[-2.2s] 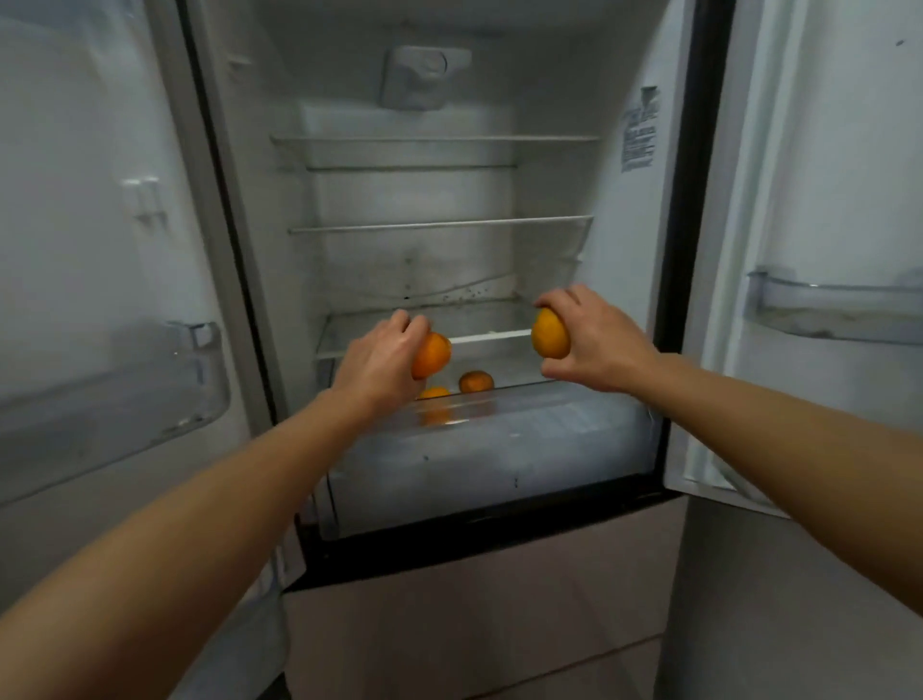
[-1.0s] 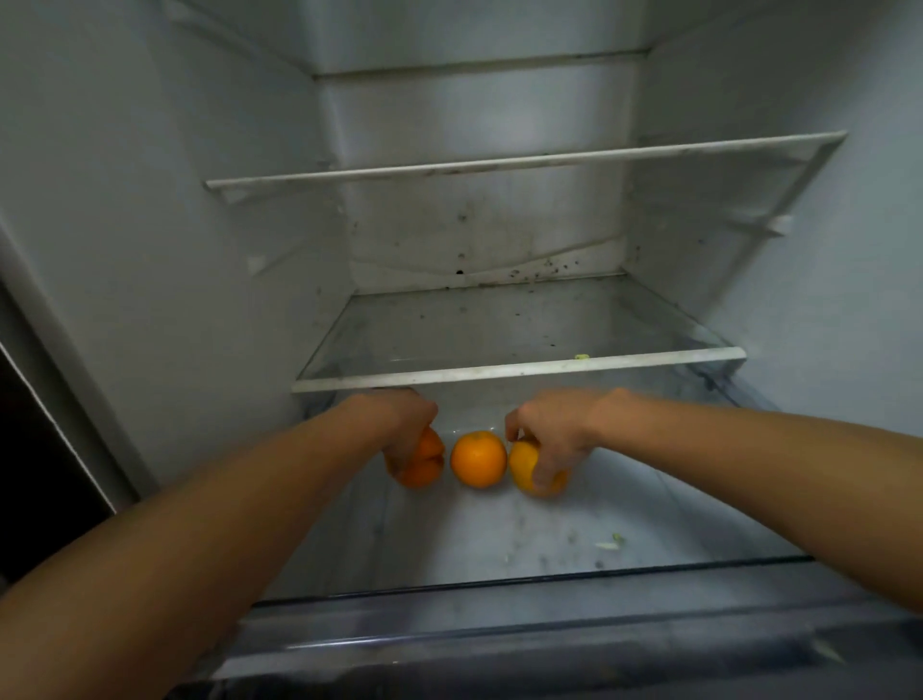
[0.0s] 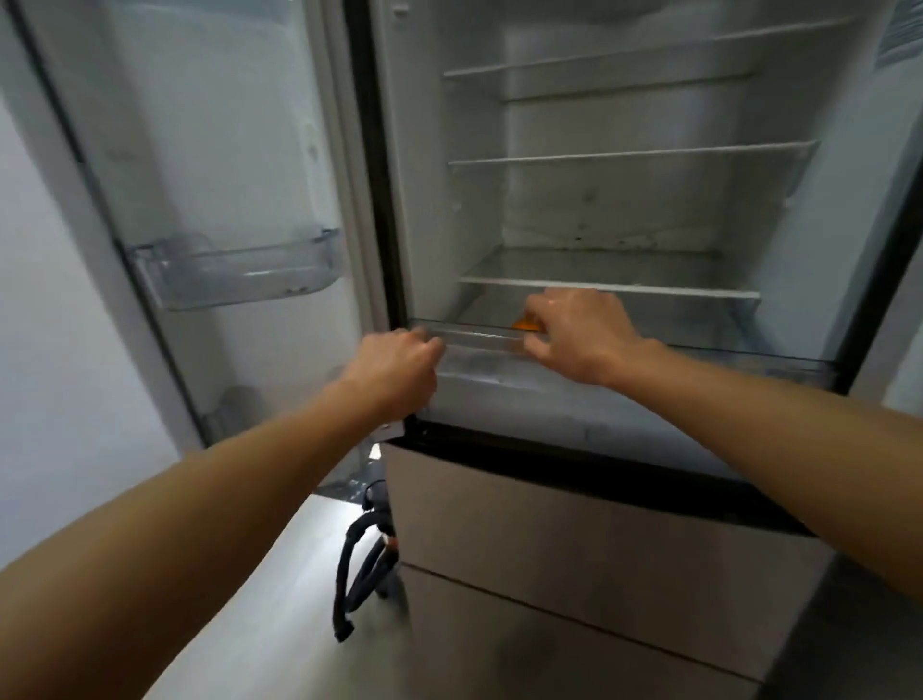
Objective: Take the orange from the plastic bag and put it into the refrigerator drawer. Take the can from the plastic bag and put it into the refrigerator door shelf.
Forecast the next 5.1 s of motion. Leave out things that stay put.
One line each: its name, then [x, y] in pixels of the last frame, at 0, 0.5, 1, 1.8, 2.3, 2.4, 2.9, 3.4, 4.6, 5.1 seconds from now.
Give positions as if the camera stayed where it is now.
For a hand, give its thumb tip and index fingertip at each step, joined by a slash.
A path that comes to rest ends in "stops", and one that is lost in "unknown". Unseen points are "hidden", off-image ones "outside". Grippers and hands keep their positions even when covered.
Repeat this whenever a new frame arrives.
left hand: [435, 362]/[434, 350] outside unknown
right hand: [521, 329]/[522, 309] [133, 594]/[145, 555] outside unknown

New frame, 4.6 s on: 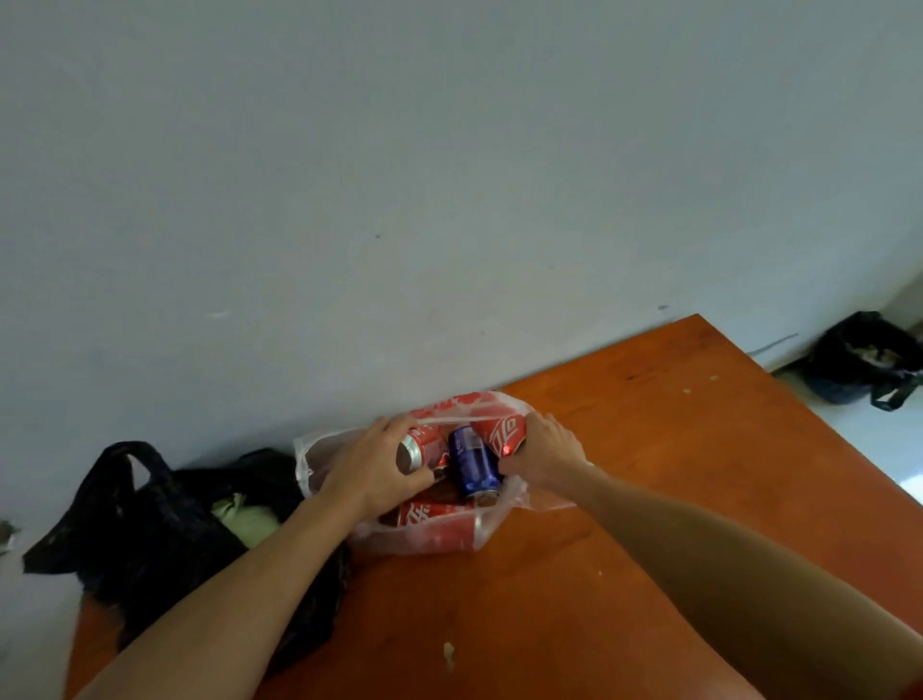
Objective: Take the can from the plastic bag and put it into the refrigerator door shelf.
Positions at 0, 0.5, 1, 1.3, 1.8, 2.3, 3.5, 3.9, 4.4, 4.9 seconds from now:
red cola can: [420, 449] [509, 423] outside outside hidden hidden hidden hidden hidden hidden
red cola can: [508, 436] [642, 457] outside hidden hidden hidden hidden hidden hidden hidden
left hand: [435, 472]/[420, 416] [532, 466]/[519, 394] outside outside unknown
right hand: [501, 467]/[522, 422] [638, 510]/[645, 415] outside unknown

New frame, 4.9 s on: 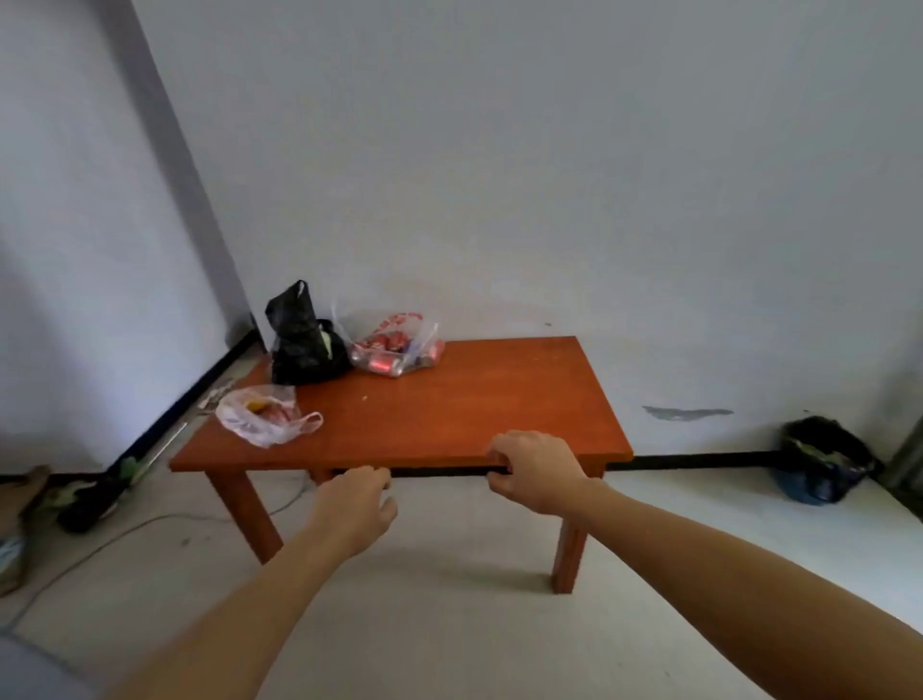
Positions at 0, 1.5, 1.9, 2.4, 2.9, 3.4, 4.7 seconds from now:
orange: hidden [230, 407] [230, 407] [235, 413] [234, 417] [264, 390] [649, 528]
orange: hidden [239, 381] [235, 378] [244, 381] [245, 382] [271, 367] [614, 589]
thin pinkish plastic bag: [264, 414] [248, 402] [245, 417] [249, 442] [249, 442] [249, 442] hidden
left hand: [399, 490]/[393, 483] [236, 409]/[251, 404] [220, 401]/[221, 400] [237, 408]/[236, 401] [225, 410]/[240, 401] [250, 387]/[263, 370] [577, 501]/[628, 485]
right hand: [483, 469]/[485, 453] [270, 406]/[271, 410] [250, 398]/[240, 384] [240, 398]/[256, 395] [251, 401]/[256, 389] [270, 385]/[293, 370] [592, 596]/[669, 590]

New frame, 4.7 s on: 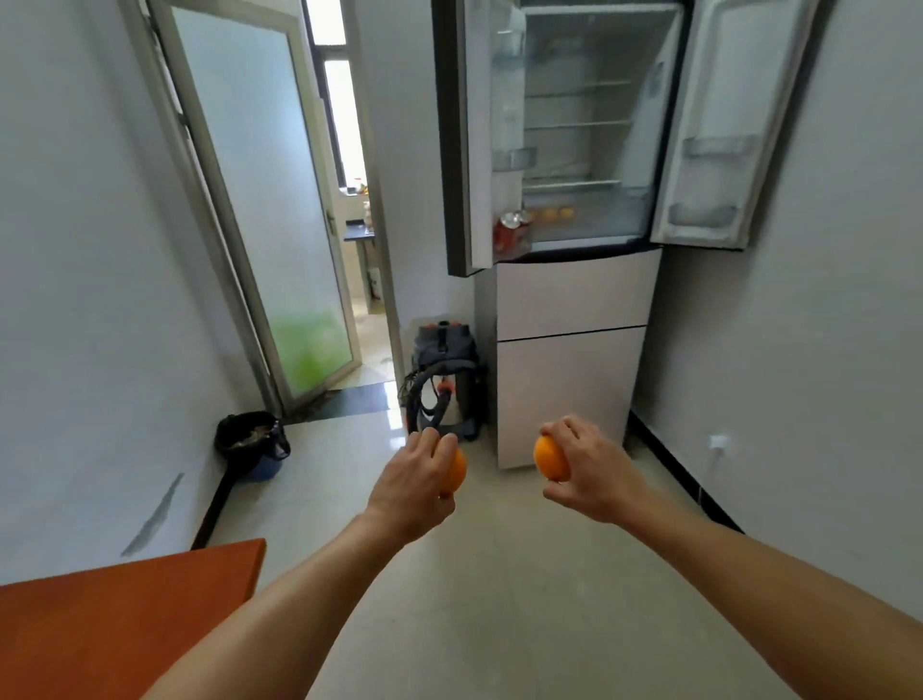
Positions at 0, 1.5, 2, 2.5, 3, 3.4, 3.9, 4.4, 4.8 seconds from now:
orange: [450, 469] [577, 158] [560, 204] [555, 221] stops
orange: [552, 456] [627, 165] [589, 197] [580, 222] [571, 203] stops
clear plastic fridge drawer: [584, 218] [584, 218] [584, 218] [584, 218] [584, 216] [582, 207] [570, 203] stops
left hand: [450, 501]/[455, 445] [586, 167]/[577, 149] [568, 205]/[561, 201] [560, 221]/[557, 216] [569, 189]/[557, 200] [573, 189]/[551, 196] [555, 180]/[538, 185] [545, 185]/[531, 193] [537, 197]/[533, 190]
right hand: [541, 489]/[540, 431] [619, 173]/[625, 149] [586, 195]/[587, 192] [582, 211]/[578, 208] [591, 184]/[604, 196] [600, 179]/[610, 197] [589, 176]/[586, 179] [580, 181]/[580, 190] [583, 184]/[585, 182]

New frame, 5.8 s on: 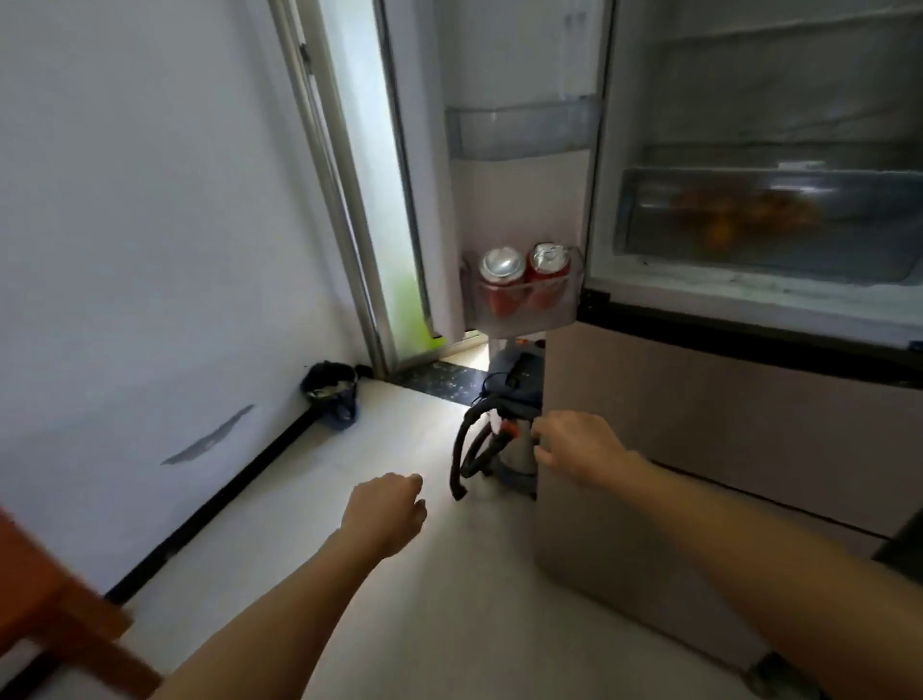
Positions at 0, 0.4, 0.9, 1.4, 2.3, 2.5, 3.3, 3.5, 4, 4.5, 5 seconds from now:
left hand: [424, 495]/[415, 486] outside unknown
right hand: [534, 439]/[537, 435] [223, 647]/[222, 613] outside outside outside outside outside outside outside outside outside

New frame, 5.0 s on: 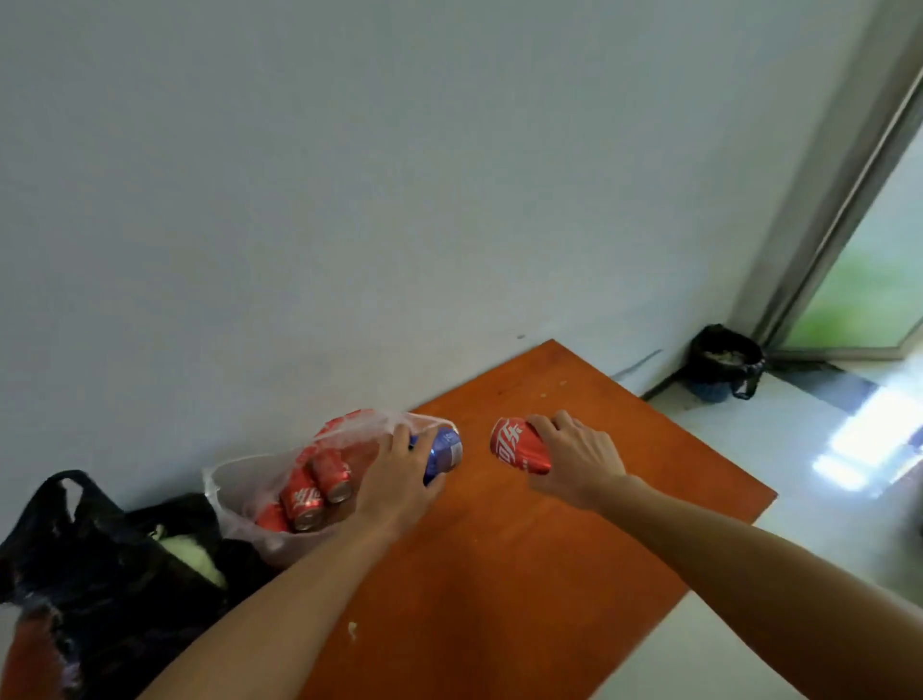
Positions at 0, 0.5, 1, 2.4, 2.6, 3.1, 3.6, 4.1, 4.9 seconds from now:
red cola can: [522, 446] outside hidden hidden hidden hidden hidden hidden hidden
blue soda can: [438, 450] outside outside hidden hidden hidden hidden hidden hidden
left hand: [445, 470]/[432, 425] [902, 568]/[908, 505] outside unknown
right hand: [520, 475]/[526, 411] outside unknown

